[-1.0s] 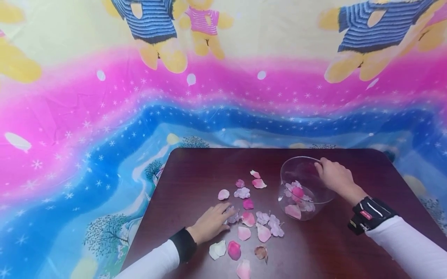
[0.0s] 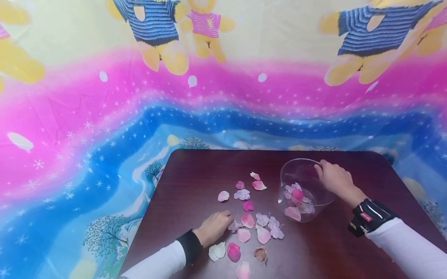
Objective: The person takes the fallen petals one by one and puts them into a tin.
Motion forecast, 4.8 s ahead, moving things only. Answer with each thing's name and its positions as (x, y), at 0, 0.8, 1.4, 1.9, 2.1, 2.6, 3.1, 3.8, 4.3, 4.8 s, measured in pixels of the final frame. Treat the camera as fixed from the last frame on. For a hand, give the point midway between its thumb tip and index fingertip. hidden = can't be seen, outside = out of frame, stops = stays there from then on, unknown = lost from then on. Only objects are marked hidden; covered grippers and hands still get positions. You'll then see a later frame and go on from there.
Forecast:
pale lilac petal cluster: (234, 226) (229, 212) (230, 205) (234, 203) (236, 201) (243, 199) (258, 198) (277, 201) (291, 184) (301, 190)
left hand: (230, 222) (226, 212) (227, 203) (231, 201) (233, 200) (240, 198) (254, 197) (272, 198) (288, 181) (300, 179)

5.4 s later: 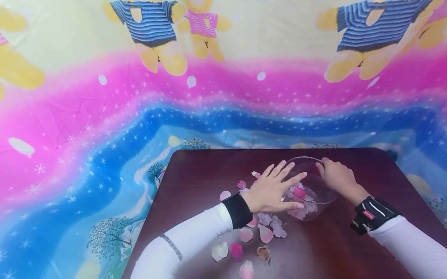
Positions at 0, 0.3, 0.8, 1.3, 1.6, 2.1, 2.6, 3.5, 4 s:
left hand: (305, 190) (291, 187) (270, 186) (252, 190) (245, 197) (237, 216) (227, 231) (224, 231) (231, 219)

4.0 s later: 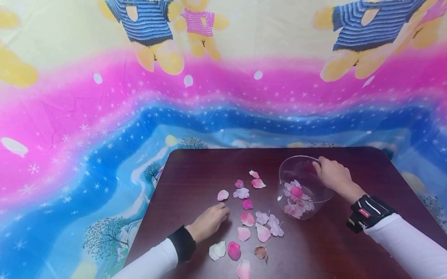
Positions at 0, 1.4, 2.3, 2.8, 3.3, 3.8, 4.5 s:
small white petal: hidden hidden (283, 189) (297, 183) stops
left hand: (228, 219) (260, 205) (283, 192) (298, 182) (310, 182) (271, 170) (239, 180)

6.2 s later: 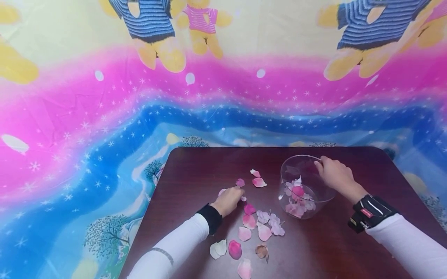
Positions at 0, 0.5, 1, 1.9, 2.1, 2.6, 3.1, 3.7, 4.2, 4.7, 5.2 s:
pale lilac blossom: (244, 198) (248, 191) (256, 184) (278, 164) (289, 162) (297, 185) stops
pink and cream petal: (259, 183) (259, 183) (259, 183) (259, 183) (259, 183) (259, 183) (259, 183) (259, 183) (259, 183) (262, 183) (259, 193)
left hand: (241, 199) (247, 191) (255, 185) (279, 164) (289, 162) (310, 178) (282, 166) (259, 165) (259, 178) (260, 191) (257, 195)

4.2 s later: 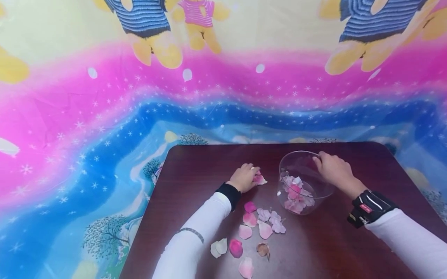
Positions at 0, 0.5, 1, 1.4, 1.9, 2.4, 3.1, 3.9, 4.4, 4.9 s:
pink and cream petal: (260, 180) (263, 181) (259, 192) (257, 183) (259, 164) (261, 154) (296, 158) (296, 171) (296, 178) (296, 178)
left hand: (259, 176) (260, 189) (257, 193) (255, 184) (257, 166) (260, 156) (295, 161) (308, 182) (295, 167) (266, 162)

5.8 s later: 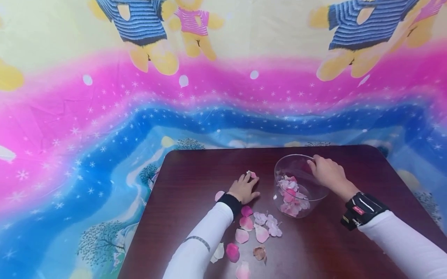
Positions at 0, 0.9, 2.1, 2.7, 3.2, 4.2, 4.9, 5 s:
small pink petal with white tip: (251, 174) (252, 180) (262, 165) (275, 157) (301, 170) (291, 181) stops
left hand: (260, 186) (262, 191) (265, 172) (277, 168) (304, 189) (273, 172) (241, 176) (241, 178)

